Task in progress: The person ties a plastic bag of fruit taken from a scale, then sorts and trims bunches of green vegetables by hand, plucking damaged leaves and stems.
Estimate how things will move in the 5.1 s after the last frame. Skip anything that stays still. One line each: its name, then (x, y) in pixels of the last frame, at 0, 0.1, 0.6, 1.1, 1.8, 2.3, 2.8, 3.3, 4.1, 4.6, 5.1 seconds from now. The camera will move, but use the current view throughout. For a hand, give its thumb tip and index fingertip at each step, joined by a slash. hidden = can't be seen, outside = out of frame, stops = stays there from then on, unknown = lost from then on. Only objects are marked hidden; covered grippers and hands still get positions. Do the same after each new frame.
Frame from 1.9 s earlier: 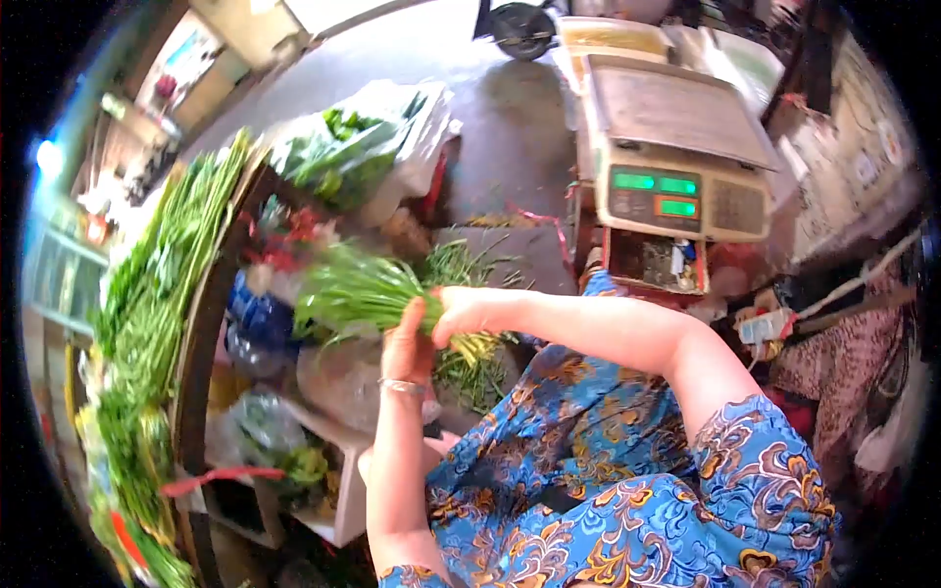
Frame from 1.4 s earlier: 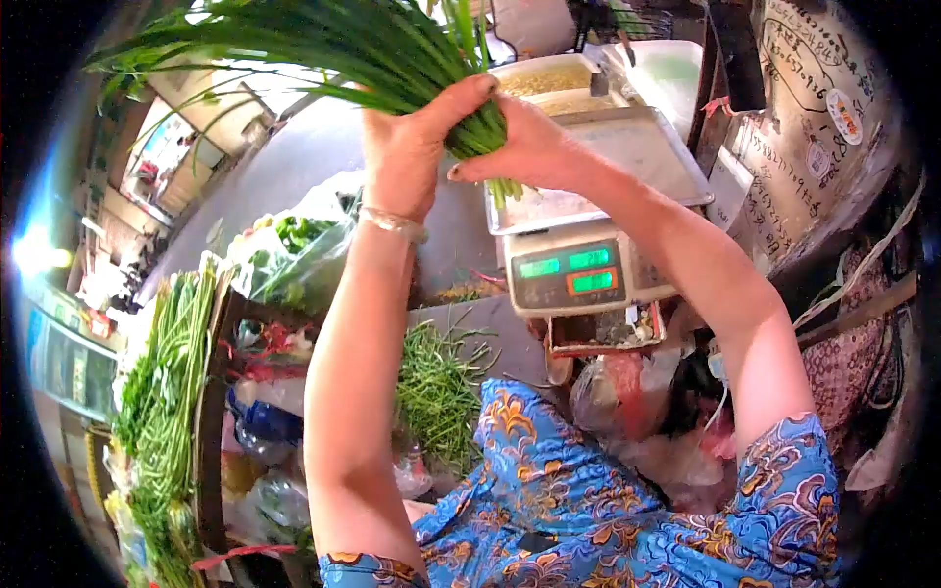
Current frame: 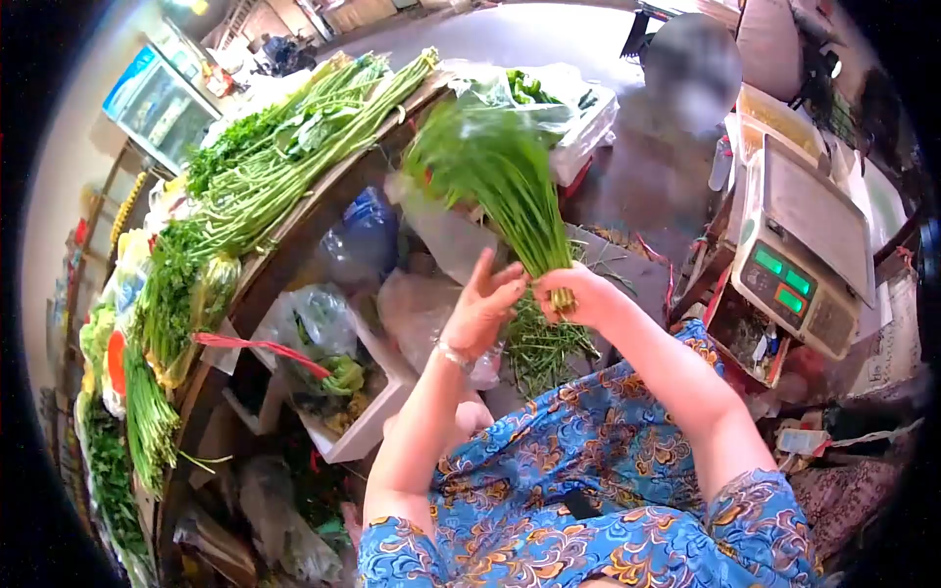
bunch of green garlic chives: (507, 188) (548, 251) (564, 255) (566, 273) (567, 254) (565, 264) (499, 284) (508, 271) (526, 280) stops
left hand: (519, 286)/(508, 259) (520, 307)/(509, 293) (541, 322)/(547, 322) (552, 347)/(557, 319) (525, 330)/(534, 304) (561, 334)/(557, 321) (560, 309)/(567, 305) (548, 317)/(554, 306) (543, 331)/(544, 323) (539, 338)/(542, 330) (538, 338)/(540, 334)
right hand: (542, 292)/(538, 290) (552, 292)/(554, 291) (582, 295)/(587, 297) (597, 313)/(599, 314) (602, 301)/(605, 299) (595, 309)/(601, 308) (549, 340)/(555, 314) (543, 360)/(541, 334) (557, 313)/(555, 306) (566, 285)/(568, 276) (564, 280)/(565, 284)

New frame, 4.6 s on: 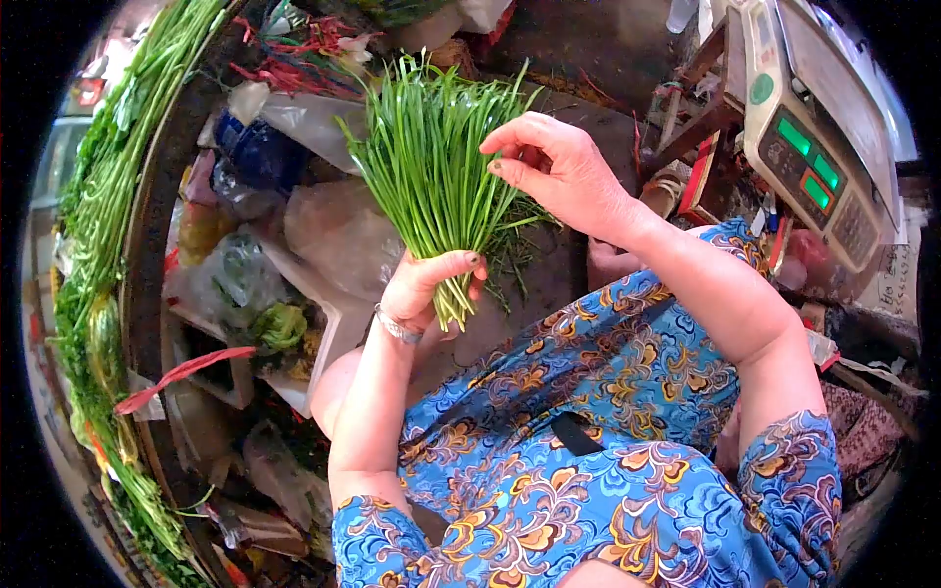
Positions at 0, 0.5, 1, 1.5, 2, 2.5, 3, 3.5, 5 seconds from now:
left hand: (473, 256)/(477, 238) (472, 255)/(475, 244) (470, 250)/(476, 241) (479, 252)/(477, 244) (494, 256)/(489, 246) (481, 251)/(479, 244) (465, 266)/(470, 249) (454, 268)/(466, 248) (473, 272)/(473, 265)
right hand: (498, 172)/(499, 156) (495, 163)/(498, 168) (489, 183)/(478, 182) (487, 186)/(491, 169) (477, 196)/(483, 186) (492, 193)/(499, 186) (551, 123)/(538, 116) (502, 181)/(500, 167) (481, 159)/(479, 155)

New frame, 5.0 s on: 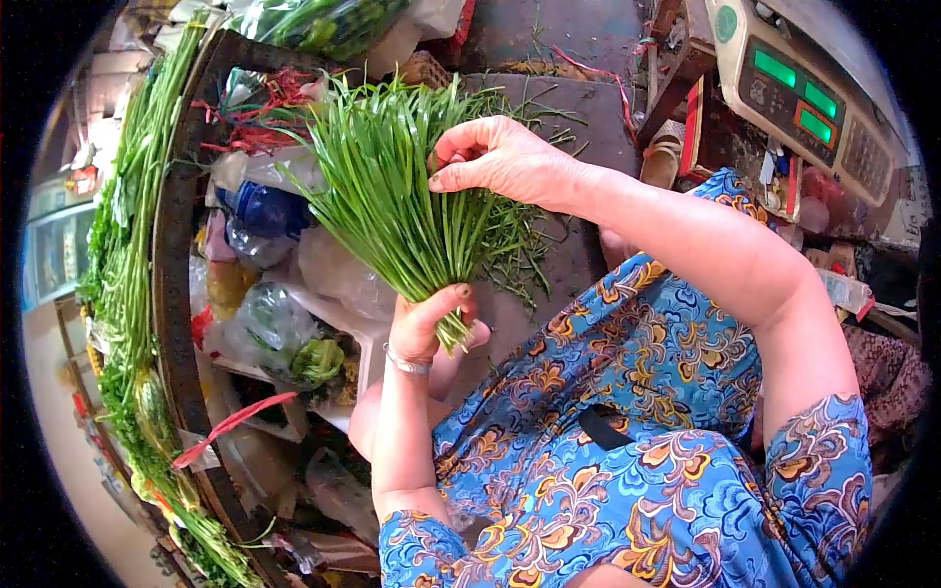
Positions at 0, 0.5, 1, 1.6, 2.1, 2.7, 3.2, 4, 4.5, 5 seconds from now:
bunch of green garlic chives: (400, 198) (390, 208) (384, 205) (379, 212) (382, 208) (382, 207) (387, 205) (385, 206) (386, 207) (353, 235)
left hand: (462, 290)/(463, 281) (443, 279)/(449, 262) (440, 273)/(443, 278) (432, 279)/(433, 268) (442, 282)/(440, 275) (439, 275)/(439, 269) (446, 279)/(446, 263) (445, 279)/(447, 267) (453, 282)/(450, 270) (418, 289)/(416, 269)
right hand: (436, 184)/(435, 178) (453, 191)/(452, 178) (461, 179)/(469, 165) (478, 83)/(480, 79) (462, 133)/(465, 120) (449, 146)/(452, 135) (431, 151)/(430, 150) (439, 179)/(443, 165) (436, 201)/(435, 189) (400, 216)/(395, 211)

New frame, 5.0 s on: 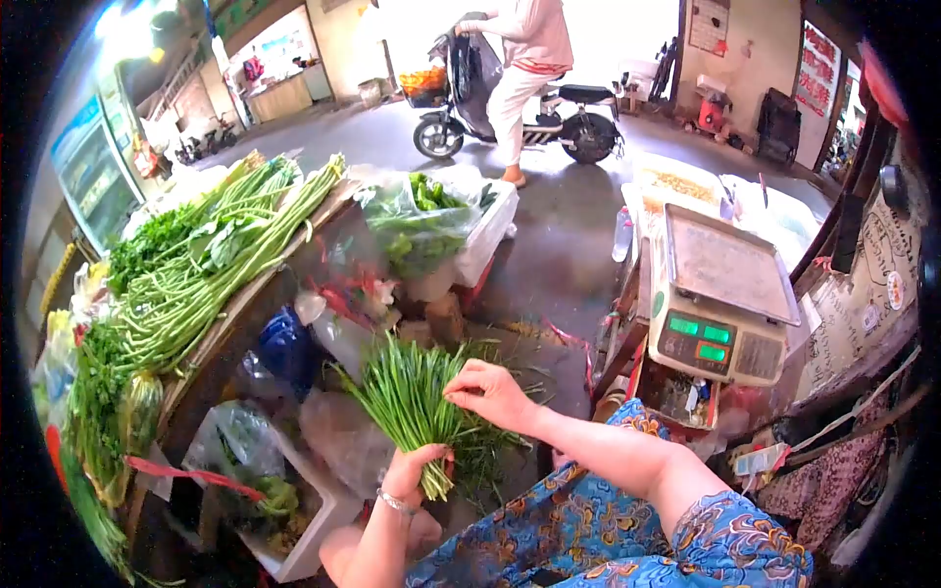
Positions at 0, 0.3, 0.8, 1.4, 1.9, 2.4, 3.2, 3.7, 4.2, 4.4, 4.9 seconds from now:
right hand: (453, 397)/(451, 393) (445, 391)/(440, 391) (443, 410)/(439, 406) (446, 407)/(450, 404) (459, 381)/(455, 375) (442, 393)/(442, 390) (471, 345)/(473, 347) (487, 338)/(484, 342) (510, 324)/(508, 323) (497, 350)/(500, 345) (457, 391)/(459, 385)

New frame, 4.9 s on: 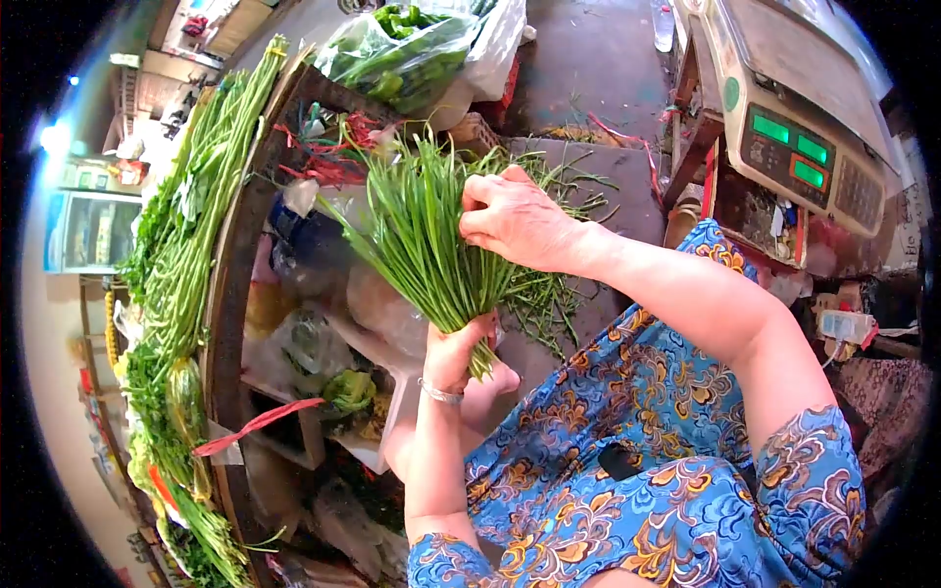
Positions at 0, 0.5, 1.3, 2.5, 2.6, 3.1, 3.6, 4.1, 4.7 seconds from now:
bunch of green garlic chives: (434, 247) (433, 249) (451, 247) (431, 236) (421, 236) (436, 225) (453, 233) (444, 228) (446, 226)
left hand: (487, 317)/(485, 307) (481, 314)/(481, 303) (496, 323)/(492, 315) (460, 320)/(453, 307) (449, 320)/(443, 308) (448, 316)/(439, 299) (460, 317)/(450, 302) (457, 316)/(445, 305) (455, 317)/(439, 302)
right hand: (476, 242)/(477, 234) (487, 226)/(491, 222) (494, 191)/(489, 187) (521, 142)/(520, 145) (532, 143)/(528, 147) (538, 123)/(527, 118) (460, 229)/(444, 220) (474, 240)/(474, 233) (466, 200)/(476, 190)

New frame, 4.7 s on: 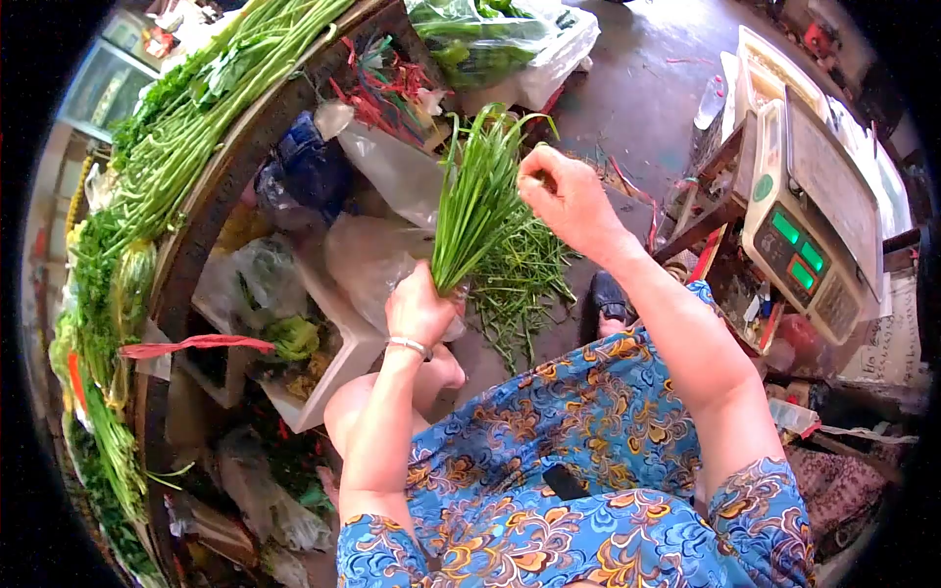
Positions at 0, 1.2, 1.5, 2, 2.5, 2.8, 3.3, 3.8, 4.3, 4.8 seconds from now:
bunch of green garlic chives: (473, 203) (439, 188) (454, 192) stops
left hand: (450, 293)/(437, 274) (396, 283)/(387, 257) (408, 284)/(397, 264) (414, 284)/(404, 259) (414, 288)/(408, 262) (415, 283)/(405, 257) (413, 286)/(403, 255) (409, 285)/(399, 262) stops
right hand: (523, 183)/(532, 178) (544, 257)/(546, 242) (521, 191)/(529, 175) (501, 193)/(505, 183) (502, 199)/(504, 206) (506, 206)/(503, 209) (521, 167)/(510, 180) (523, 176)/(510, 178) (520, 175)/(514, 178) (521, 194)/(516, 198)

